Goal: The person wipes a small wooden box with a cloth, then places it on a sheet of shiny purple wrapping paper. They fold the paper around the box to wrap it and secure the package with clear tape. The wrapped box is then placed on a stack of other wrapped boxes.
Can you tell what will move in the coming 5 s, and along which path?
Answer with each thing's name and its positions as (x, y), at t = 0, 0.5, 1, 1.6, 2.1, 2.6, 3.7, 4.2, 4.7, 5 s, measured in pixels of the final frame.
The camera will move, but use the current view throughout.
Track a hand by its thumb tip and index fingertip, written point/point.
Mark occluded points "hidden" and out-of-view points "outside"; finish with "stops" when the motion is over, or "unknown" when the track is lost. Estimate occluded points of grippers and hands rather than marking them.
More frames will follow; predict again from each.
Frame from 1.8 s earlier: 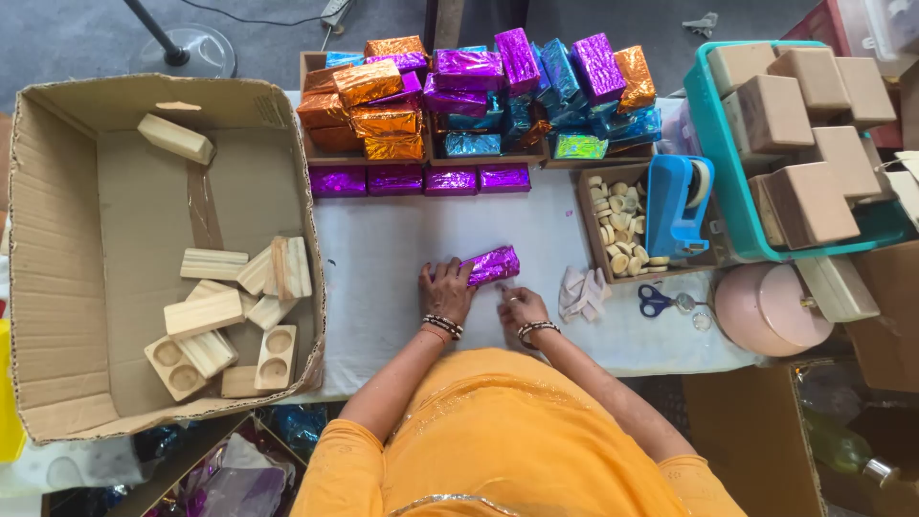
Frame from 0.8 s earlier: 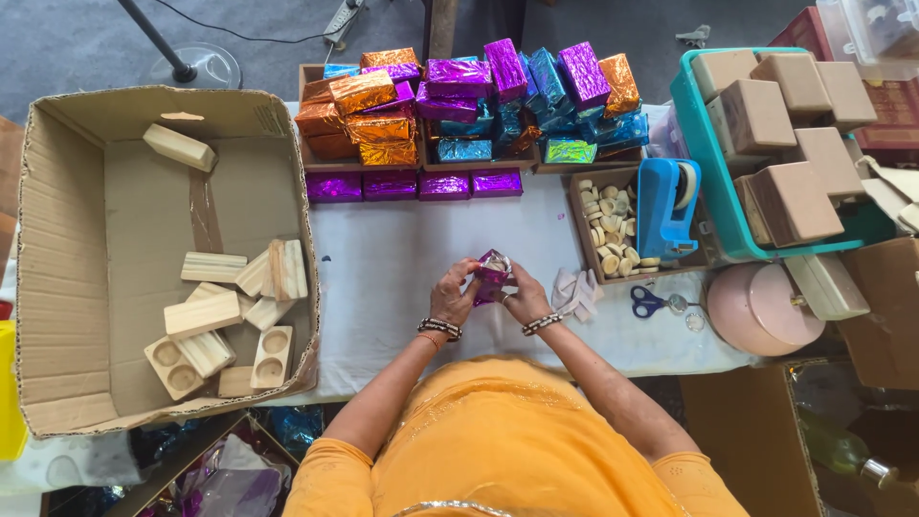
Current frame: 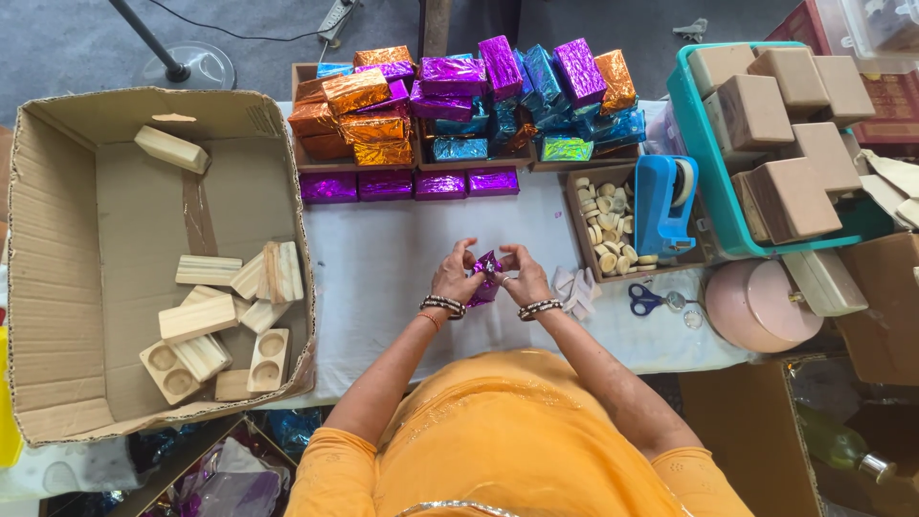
piece of clear tape: hidden hidden hidden hidden hidden hidden (670, 252) (669, 254) (679, 272) (566, 264)
left hand: (483, 272)/(474, 244) (483, 269)/(483, 265) stops
right hand: (495, 274)/(502, 253) (495, 277)/(494, 269) (494, 278)/(492, 272) (505, 290)/(491, 268) (551, 282)/(545, 273) (689, 225)/(693, 221) (674, 256)/(670, 265) (668, 253)/(666, 262) (677, 274)/(675, 280) (572, 271)/(567, 267)

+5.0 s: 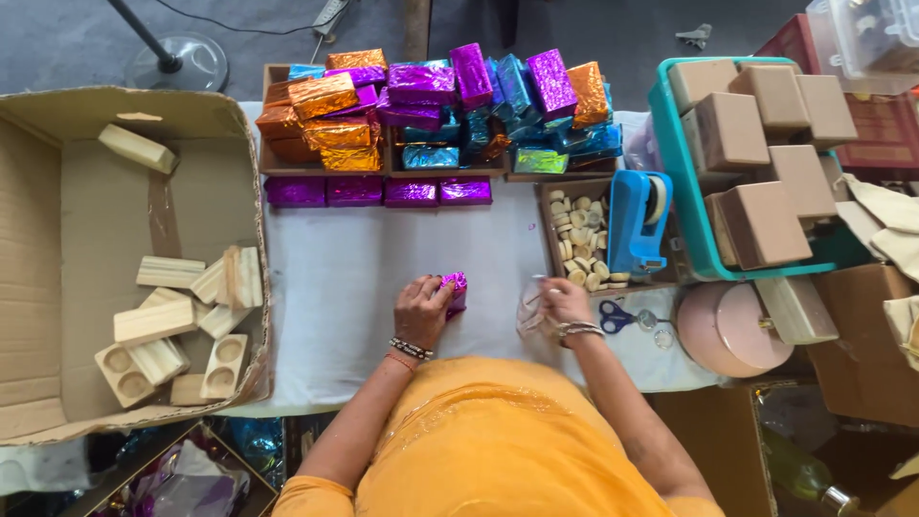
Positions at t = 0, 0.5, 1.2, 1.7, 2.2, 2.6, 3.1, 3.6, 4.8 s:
purple foil-wrapped box: (452, 293) (452, 290) (449, 292) (453, 289) (443, 289) (445, 254) (455, 293) stops
piece of clear tape: (540, 280) (452, 280) (453, 287) hidden hidden hidden hidden hidden hidden
left hand: (449, 295)/(451, 284) (446, 299)/(445, 288) (447, 299)/(441, 279) (448, 298)/(445, 276) (439, 295)/(439, 273) (421, 275)/(417, 265) (439, 290)/(434, 265) (429, 276)/(427, 247) (450, 285)/(452, 279)
right hand: (545, 287)/(542, 283) (455, 282)/(460, 291) (456, 287)/(460, 298) (456, 291)/(466, 307) (463, 299)/(469, 298) (466, 299)/(462, 298) (465, 301)/(466, 277) (465, 305)/(467, 278) (467, 291)/(468, 281)

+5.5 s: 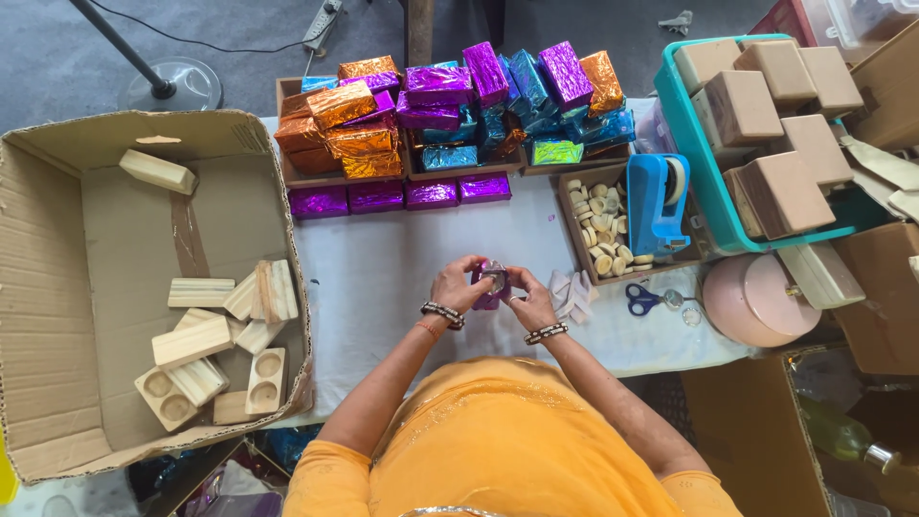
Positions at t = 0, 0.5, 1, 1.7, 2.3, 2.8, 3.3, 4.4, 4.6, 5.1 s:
left hand: (489, 280)/(484, 260) (453, 265)/(456, 256) (485, 291)/(484, 278) (485, 279)/(476, 247) (486, 288)/(488, 282) (484, 290)/(489, 283) (486, 293)/(496, 285) stops
right hand: (504, 294)/(504, 270) (506, 295)/(508, 275) (503, 289)/(501, 274) (499, 282)/(504, 262) (506, 288)/(502, 279) (507, 293)/(501, 284) (512, 297)/(504, 289) (580, 285)/(576, 278) (671, 242)/(678, 231) (666, 229)/(668, 232)

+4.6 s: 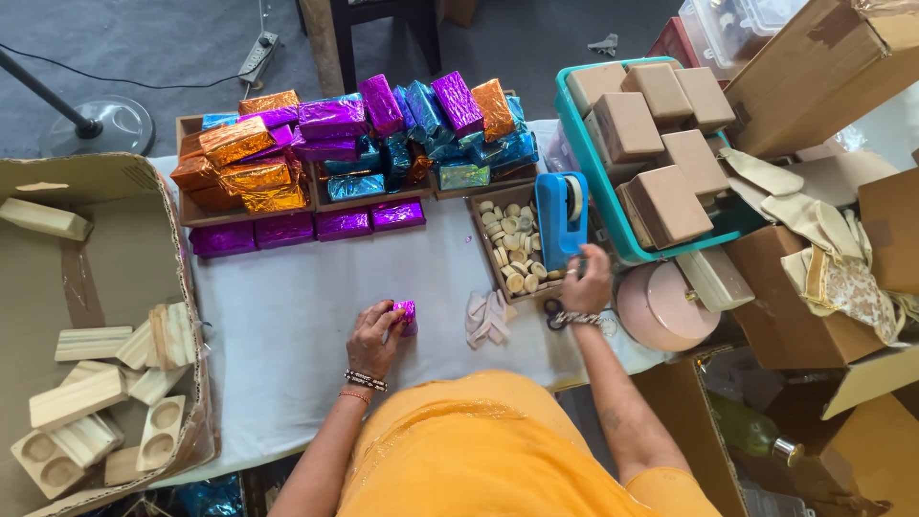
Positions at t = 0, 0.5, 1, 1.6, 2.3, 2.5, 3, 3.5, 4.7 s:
purple foil-wrapped box: (404, 317) (403, 319) (402, 317) (402, 319) (400, 319) (396, 320) (396, 317) (396, 317) (381, 315)
piece of clear tape: hidden hidden (587, 260) (583, 272) (552, 292) (476, 296) (404, 310) (405, 312) hidden
left hand: (402, 322)/(401, 310) (400, 323)/(400, 312) (400, 321)/(400, 311) (401, 323)/(400, 312) (401, 324)/(399, 318) (402, 323)/(394, 307) (398, 324)/(390, 303) (393, 330)/(392, 310) (375, 324)/(365, 302)
right hand: (576, 258)/(582, 247) (581, 243)/(584, 246) (589, 255)/(588, 263) (582, 271)/(584, 278) (569, 287)/(569, 282) (483, 299)/(479, 294) (405, 313)/(413, 321) (407, 318)/(416, 326) (405, 321)/(415, 318)

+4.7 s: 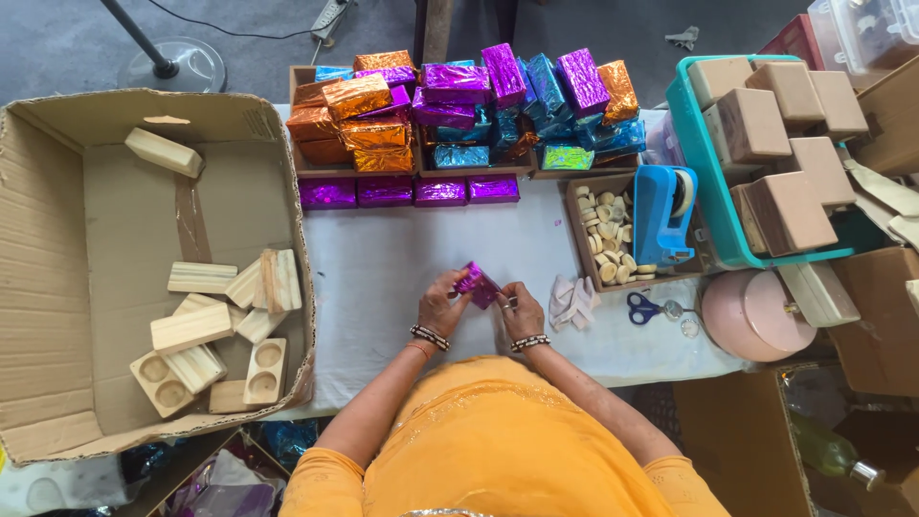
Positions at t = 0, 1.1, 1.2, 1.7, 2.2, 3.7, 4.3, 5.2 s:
purple foil-wrapped box: (478, 284) (532, 253) (532, 242) (548, 203) (542, 191) stops
left hand: (471, 293)/(465, 270) (410, 316)/(392, 292) (411, 320)/(391, 292) (413, 321)/(393, 294) (416, 317)/(398, 291) (412, 315)/(396, 291) (413, 316)/(396, 291) (406, 341)/(390, 315)
right hand: (496, 294)/(505, 292) (551, 256)/(555, 254) (553, 245)/(557, 246) (559, 204)/(579, 202) (558, 184)/(569, 187) (522, 226)/(523, 203) (514, 256)/(512, 238) (557, 295)/(546, 280)

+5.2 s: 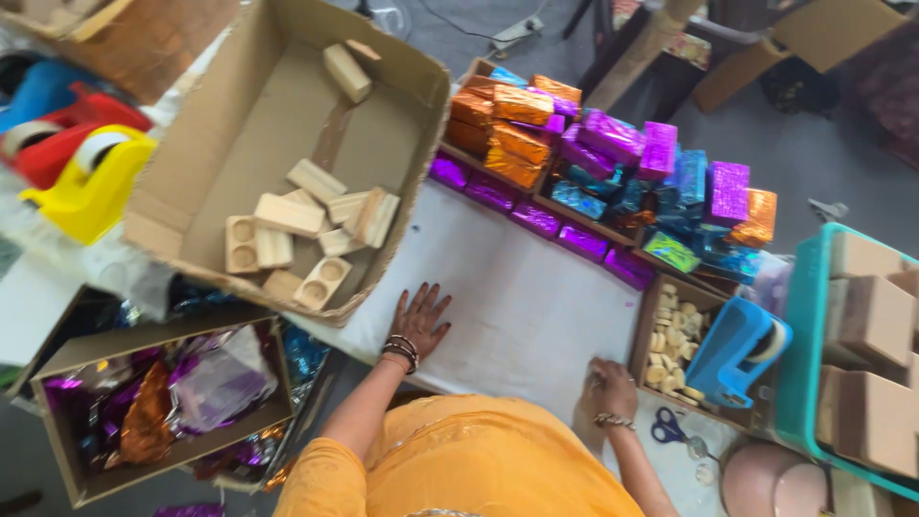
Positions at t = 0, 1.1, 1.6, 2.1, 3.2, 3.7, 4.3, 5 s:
small wooden box with swivel lid: (373, 217) (389, 211) (359, 205) (453, 242) (552, 334) (563, 343) (545, 330) (528, 310)
small pale pink cloth: hidden hidden hidden hidden (625, 351) (580, 304) (578, 299) (587, 290)
left hand: (446, 325)/(448, 295) (394, 241)/(385, 201) (342, 228)/(361, 197) (423, 262)/(452, 239) (545, 301)/(571, 315) (564, 304)/(585, 320) (546, 295)/(564, 318) (538, 280)/(553, 306)
right hand: (598, 376)/(596, 356) (505, 370)/(519, 337) (500, 390)/(518, 346) (524, 385)/(523, 354) (620, 363)/(631, 338) (584, 294)/(584, 281) (588, 284)/(580, 289) (535, 296)/(553, 273)

